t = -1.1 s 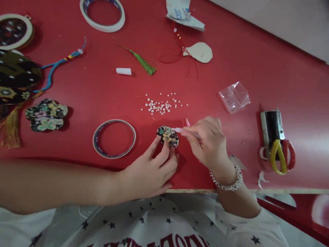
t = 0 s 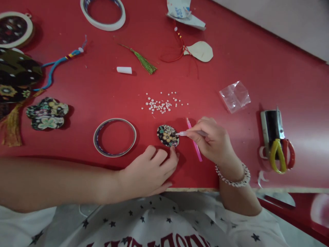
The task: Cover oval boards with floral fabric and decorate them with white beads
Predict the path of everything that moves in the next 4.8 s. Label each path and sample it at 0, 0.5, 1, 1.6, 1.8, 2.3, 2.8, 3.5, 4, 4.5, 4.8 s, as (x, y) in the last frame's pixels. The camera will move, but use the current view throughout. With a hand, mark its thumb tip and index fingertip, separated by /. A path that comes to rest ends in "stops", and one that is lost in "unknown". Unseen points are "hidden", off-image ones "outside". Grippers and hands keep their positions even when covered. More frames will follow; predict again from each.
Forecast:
small translucent glue tube: (189, 134) (185, 135) (186, 131) (187, 132) (183, 135) (185, 132) (187, 132) (187, 135) (184, 134) (180, 133) (180, 132)

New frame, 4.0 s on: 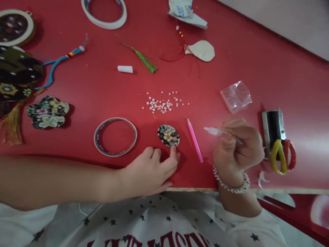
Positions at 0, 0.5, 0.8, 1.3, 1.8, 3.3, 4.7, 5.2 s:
small translucent glue tube: (184, 134) (181, 132) (180, 132) (180, 130) (180, 129) hidden (176, 131) (181, 127)

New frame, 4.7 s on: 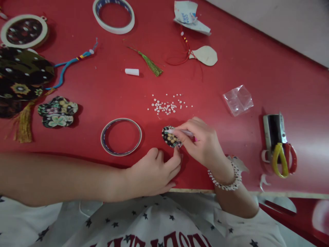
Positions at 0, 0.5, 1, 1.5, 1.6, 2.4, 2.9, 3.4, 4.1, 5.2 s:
small translucent glue tube: (181, 132) (187, 128) (203, 134) (186, 142) (187, 142) (184, 142) (181, 142) (181, 144) (172, 150) (182, 157)
right hand: (176, 132)/(177, 136) (181, 128)/(182, 132) (198, 133)/(195, 134) (180, 142)/(182, 145) (180, 142)/(182, 146) (180, 140)/(183, 147) (180, 140)/(184, 149) (180, 144)/(183, 151) (182, 150)/(181, 160) (179, 149)/(178, 150)

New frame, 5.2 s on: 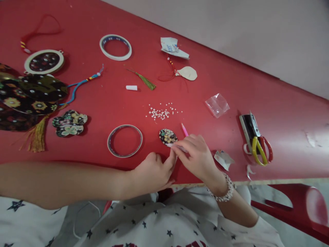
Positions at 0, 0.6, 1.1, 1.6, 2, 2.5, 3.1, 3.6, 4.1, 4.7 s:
small translucent glue tube: (177, 147) (184, 130) (210, 110) (194, 118) stops
pink bead picker pen: (186, 132) (186, 132) (186, 132) (186, 132) (193, 142) (191, 92) (181, 97) (181, 100) (206, 107) (198, 115)
right hand: (174, 146)/(174, 148) (178, 131)/(178, 132) (212, 108)/(208, 105) (195, 120)/(197, 114) (191, 135)/(185, 124) (180, 103)/(177, 104) (172, 109)/(169, 110) (170, 110)/(168, 112) (183, 115)/(179, 113) (180, 119)/(176, 118)

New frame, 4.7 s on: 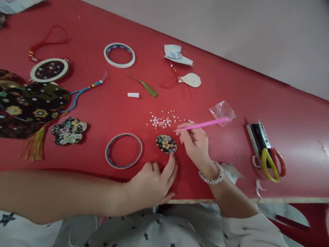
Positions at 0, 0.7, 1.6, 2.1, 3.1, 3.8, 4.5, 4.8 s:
pink bead picker pen: (202, 125) (183, 109) (194, 131) (187, 133) (179, 109) (201, 127) (198, 129) (196, 129)
right hand: (182, 129)/(178, 127) (172, 118)/(168, 119) (178, 139)/(173, 139) (174, 141)/(169, 141) (168, 118)/(164, 119) (177, 126)/(175, 123) (179, 133)/(176, 135) (179, 133)/(176, 135)

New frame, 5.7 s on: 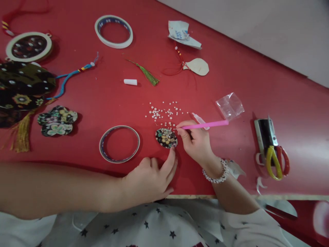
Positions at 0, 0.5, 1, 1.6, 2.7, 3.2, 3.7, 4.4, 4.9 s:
pink bead picker pen: (201, 126) (211, 131) (203, 140) (207, 137) (200, 122) (207, 131) (199, 142) (212, 129) (200, 118)
right hand: (180, 128)/(176, 130) (183, 134)/(180, 134) (179, 143)/(176, 144) (182, 141)/(178, 141) (177, 127)/(174, 129) (183, 138)/(179, 139) (174, 146)/(170, 146) (183, 134)/(179, 133) (176, 124)/(174, 127)

